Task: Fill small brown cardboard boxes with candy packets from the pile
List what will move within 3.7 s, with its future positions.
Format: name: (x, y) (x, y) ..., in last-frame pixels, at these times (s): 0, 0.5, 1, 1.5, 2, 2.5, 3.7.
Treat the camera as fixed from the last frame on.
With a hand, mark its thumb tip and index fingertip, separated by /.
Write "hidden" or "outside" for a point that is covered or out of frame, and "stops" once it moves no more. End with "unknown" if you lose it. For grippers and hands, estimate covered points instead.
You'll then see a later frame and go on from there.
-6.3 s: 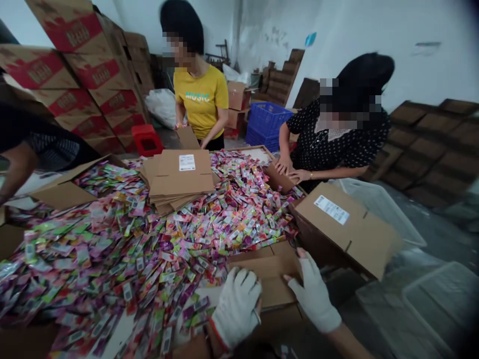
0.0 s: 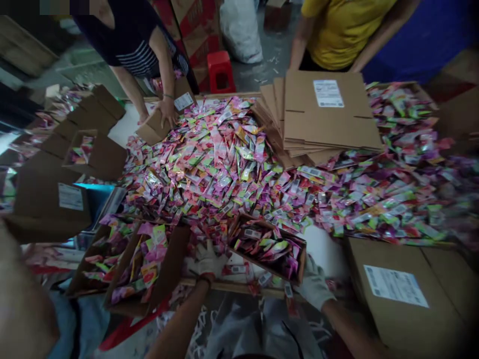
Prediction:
small brown cardboard box: (268, 249) (268, 249) (268, 249) (268, 249) (268, 249) (268, 249) (262, 272)
left hand: (223, 254)/(210, 243) (208, 254)/(208, 242) (267, 245)/(268, 241) (212, 245)/(219, 243) (214, 247)/(218, 232) (213, 254)/(222, 244) (253, 240)/(253, 237)

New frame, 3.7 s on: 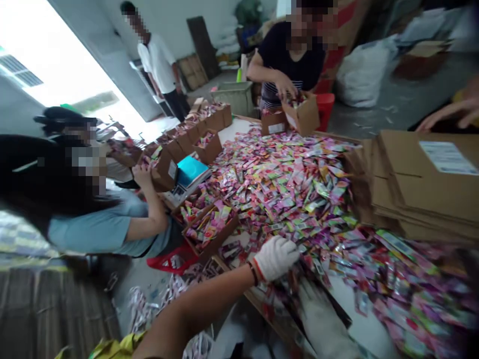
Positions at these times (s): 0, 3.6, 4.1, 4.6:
small brown cardboard box: (296, 289) (231, 253) stops

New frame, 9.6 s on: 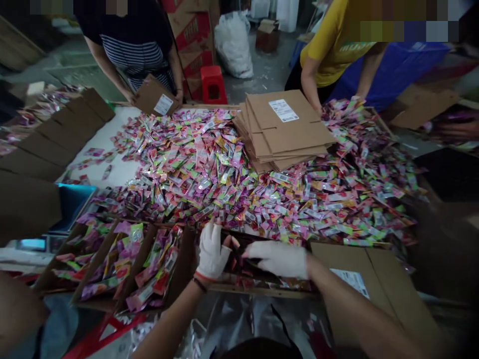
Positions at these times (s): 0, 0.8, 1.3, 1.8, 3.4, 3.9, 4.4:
handful of candy packets: hidden (279, 225) (251, 263) hidden hidden hidden hidden
left hand: (229, 237)/(224, 219) (242, 253)/(246, 247) (220, 235)/(223, 225) (247, 266)/(246, 256) (243, 260)/(249, 245) (269, 270)/(271, 268) (230, 278)/(232, 272)
right hand: (263, 264)/(246, 261) (280, 233)/(274, 217) (265, 261)/(249, 249) (267, 240)/(254, 225) (296, 248)/(292, 244) (303, 259)/(295, 254) (248, 247)/(242, 238)

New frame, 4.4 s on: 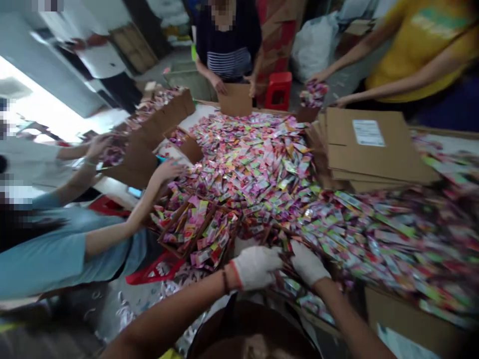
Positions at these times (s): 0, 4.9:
small brown cardboard box: (296, 274) (252, 262)

